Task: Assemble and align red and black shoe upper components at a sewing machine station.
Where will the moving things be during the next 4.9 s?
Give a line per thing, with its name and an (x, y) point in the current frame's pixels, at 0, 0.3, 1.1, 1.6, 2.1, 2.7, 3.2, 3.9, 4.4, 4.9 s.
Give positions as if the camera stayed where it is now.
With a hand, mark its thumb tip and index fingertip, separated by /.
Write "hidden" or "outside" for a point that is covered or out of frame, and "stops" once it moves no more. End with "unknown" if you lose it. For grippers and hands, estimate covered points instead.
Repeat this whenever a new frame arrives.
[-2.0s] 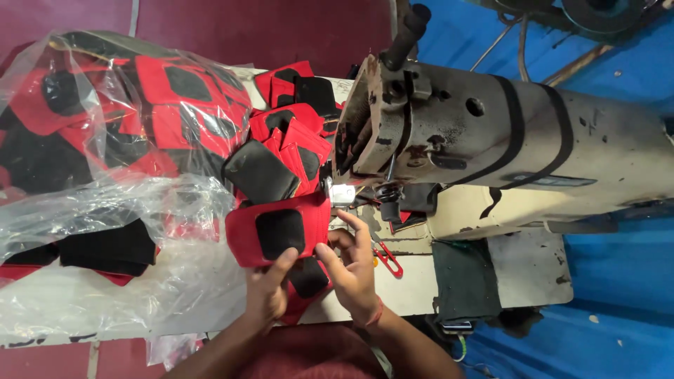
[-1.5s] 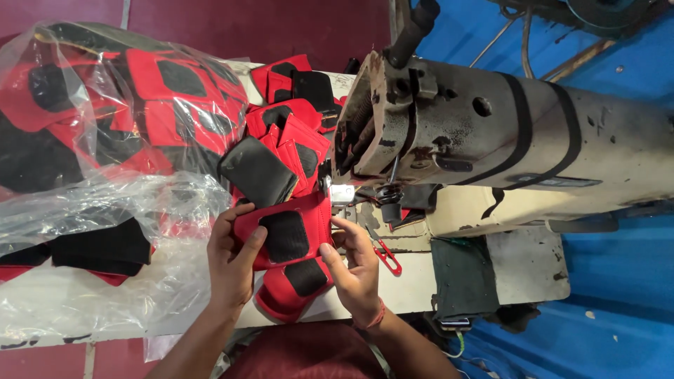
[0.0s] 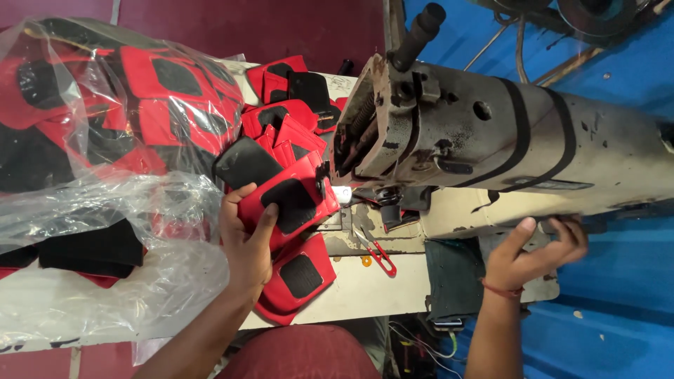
red shoe upper with black patch: (288, 203) (283, 192) (290, 187) (271, 158) (275, 174) (264, 175) stops
red shoe upper with black patch: (299, 277) (299, 277) (299, 277) (299, 277) (299, 277) (288, 283) (290, 291) (268, 215) (273, 196) (275, 204)
left hand: (273, 208)/(255, 191) (269, 197)/(251, 180) (280, 194)/(259, 173) (261, 163)/(236, 142) (270, 176)/(237, 143) (331, 335)/(334, 314) (316, 356)/(322, 346) (294, 223)/(304, 228) (303, 204)/(297, 200) (302, 215)/(293, 212)
right hand: (529, 219)/(551, 219) (523, 221)/(545, 220) (662, 220)/(672, 198) outside (639, 224)/outside (310, 284)/(324, 253) (324, 277)/(332, 259) (326, 247)/(325, 223) (330, 267)/(330, 252) (368, 268)/(380, 249)

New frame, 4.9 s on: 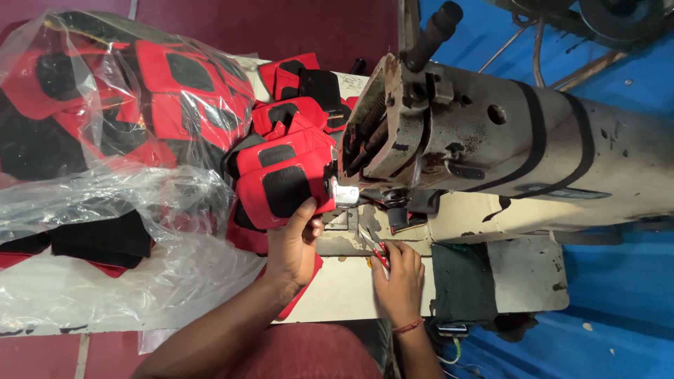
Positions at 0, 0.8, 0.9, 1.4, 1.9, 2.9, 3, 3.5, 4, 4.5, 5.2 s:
red shoe upper with black patch: (278, 154) hidden hidden hidden hidden (250, 170) stops
red shoe upper with black patch: (285, 191) (286, 176) (283, 174) (286, 180) (286, 180) (286, 180) (286, 180) (286, 180) (285, 192) (284, 185) (281, 197)
red shoe upper with black patch: (301, 286) (301, 286) (301, 286) (301, 286) (301, 286) (301, 286) (301, 286) (301, 286) (301, 286) (301, 286) (282, 290)
red-handled thread snips: (378, 253) (382, 268) (360, 260) (308, 233) (304, 224) (302, 234) (303, 242) (346, 247) (362, 248) (367, 259) (367, 259)
left hand: (310, 204)/(301, 201) (307, 213)/(306, 197) (298, 213)/(303, 189) (284, 209)/(298, 190) (281, 210)/(290, 192) (275, 217)/(285, 192) (275, 220)/(287, 196) (295, 226)/(297, 222) (253, 195)/(256, 174) (257, 186)/(259, 166) (256, 199)/(255, 180)
right hand: (373, 261)/(386, 243) (378, 264)/(379, 260) (367, 267)/(361, 259) (309, 228)/(298, 227) (307, 215)/(295, 225) (304, 236)/(298, 240) (308, 245)/(302, 247) (345, 257)/(342, 248) (361, 252)/(376, 232) (324, 272)/(327, 253) (319, 272)/(318, 257)

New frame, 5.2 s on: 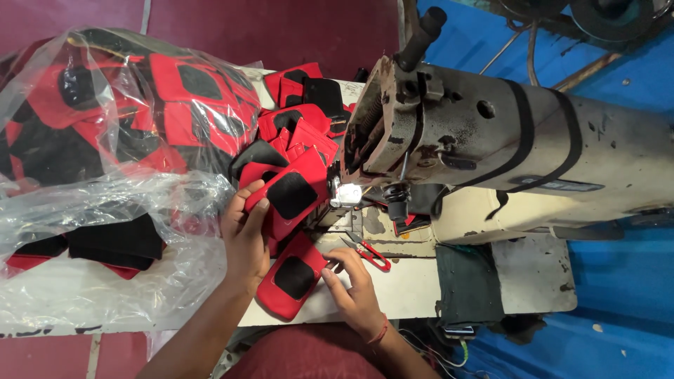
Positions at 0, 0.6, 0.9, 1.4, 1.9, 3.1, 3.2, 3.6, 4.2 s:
red shoe upper with black patch: (290, 195) (267, 180) stops
red shoe upper with black patch: (293, 277) (309, 233) (306, 231) (308, 225) (309, 223) (365, 215) (365, 213) (363, 201) (349, 194)
left hand: (264, 202)/(263, 183) (289, 261)/(276, 229) (294, 207)/(284, 177) (292, 199)/(280, 175) (293, 201)/(279, 177) (329, 232)/(327, 209) (327, 230)/(327, 207) (326, 224)/(324, 203) (323, 203)/(313, 196)
right hand: (325, 272)/(325, 258) (330, 281)/(335, 254) (328, 279)/(332, 254) (330, 268)/(333, 241) (333, 265)/(333, 240) (395, 226)/(408, 197) (395, 223)/(408, 194) (396, 203)/(401, 182) (390, 193)/(396, 175)

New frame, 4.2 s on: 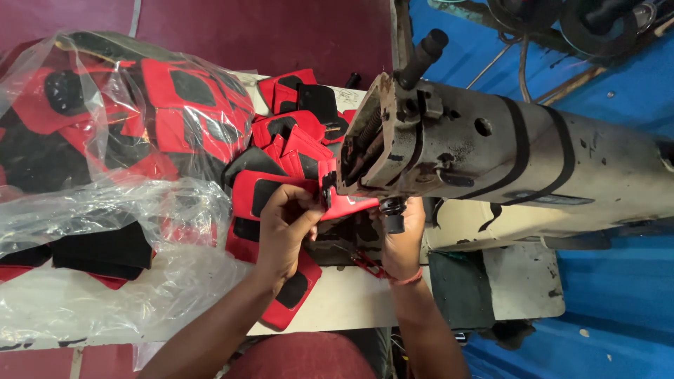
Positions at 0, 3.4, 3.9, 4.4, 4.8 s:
red shoe upper with black patch: (345, 200) (291, 167) (286, 231) stops
left hand: (319, 209)/(309, 202) (283, 197)/(286, 184) (311, 245)/(307, 227) (299, 248)/(301, 237) (296, 251)/(306, 252)

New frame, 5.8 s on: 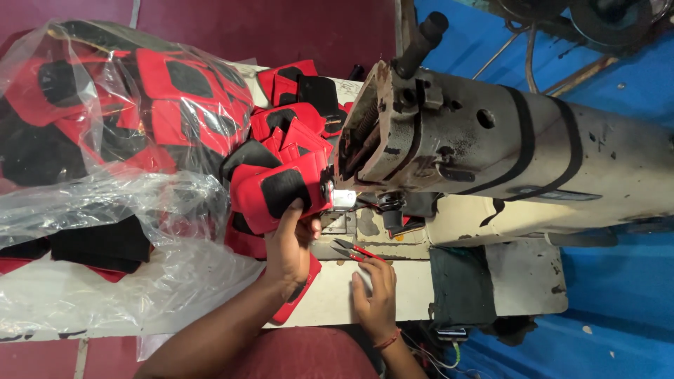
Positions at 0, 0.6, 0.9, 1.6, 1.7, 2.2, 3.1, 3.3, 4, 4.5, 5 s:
red shoe upper with black patch: (284, 193) (290, 186) (289, 189) (365, 209) (365, 211) (360, 217) (355, 197) (342, 191) (320, 150) (298, 158) (299, 157)
left hand: (298, 203)/(303, 202) (273, 202)/(267, 189) (274, 206)/(259, 181) (314, 224)/(304, 213) (326, 226)/(315, 208) (318, 228)/(315, 208) (315, 208)/(305, 202) (313, 201)/(307, 191) (320, 181)/(325, 182) (304, 192)/(310, 192) (305, 190)/(308, 187)
right hand: (356, 276)/(362, 265) (356, 278)/(361, 267) (357, 277)/(362, 268) (407, 227)/(405, 211) (405, 227)/(403, 218) (390, 242)/(401, 220) (393, 206)/(400, 193) (394, 194)/(401, 176) (387, 202)/(394, 185) (327, 264)/(329, 248) (329, 277)/(330, 267)

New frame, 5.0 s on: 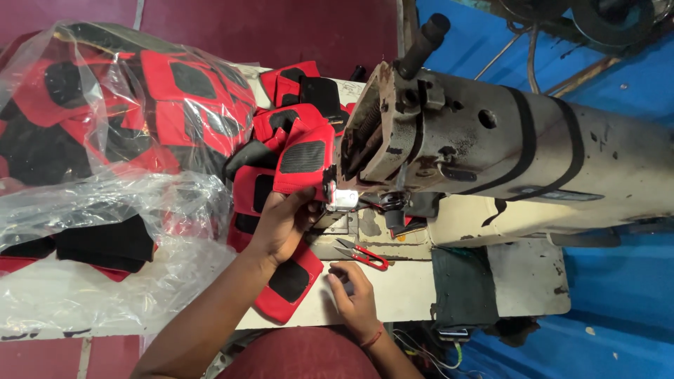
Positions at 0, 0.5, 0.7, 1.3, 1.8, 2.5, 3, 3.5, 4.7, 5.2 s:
red shoe upper with black patch: (303, 158) (301, 165) (304, 166) (286, 231) (282, 230) (287, 229) (292, 230) (292, 209) (292, 189) (277, 140)
left hand: (309, 191)/(312, 187) (306, 191)/(311, 198) (289, 176)/(302, 179) (300, 254)/(297, 242) (265, 236)/(251, 210) (272, 238)/(257, 207) (279, 243)/(260, 211) (282, 222)/(258, 196) (283, 201)/(261, 170) (269, 150)/(248, 124)
right hand: (332, 277)/(333, 267) (330, 279)/(330, 271) (329, 278)/(329, 271) (335, 248)/(340, 224) (325, 244)/(331, 219) (331, 241)/(334, 216) (340, 236)/(338, 214) (513, 237)/(542, 227) outside unknown

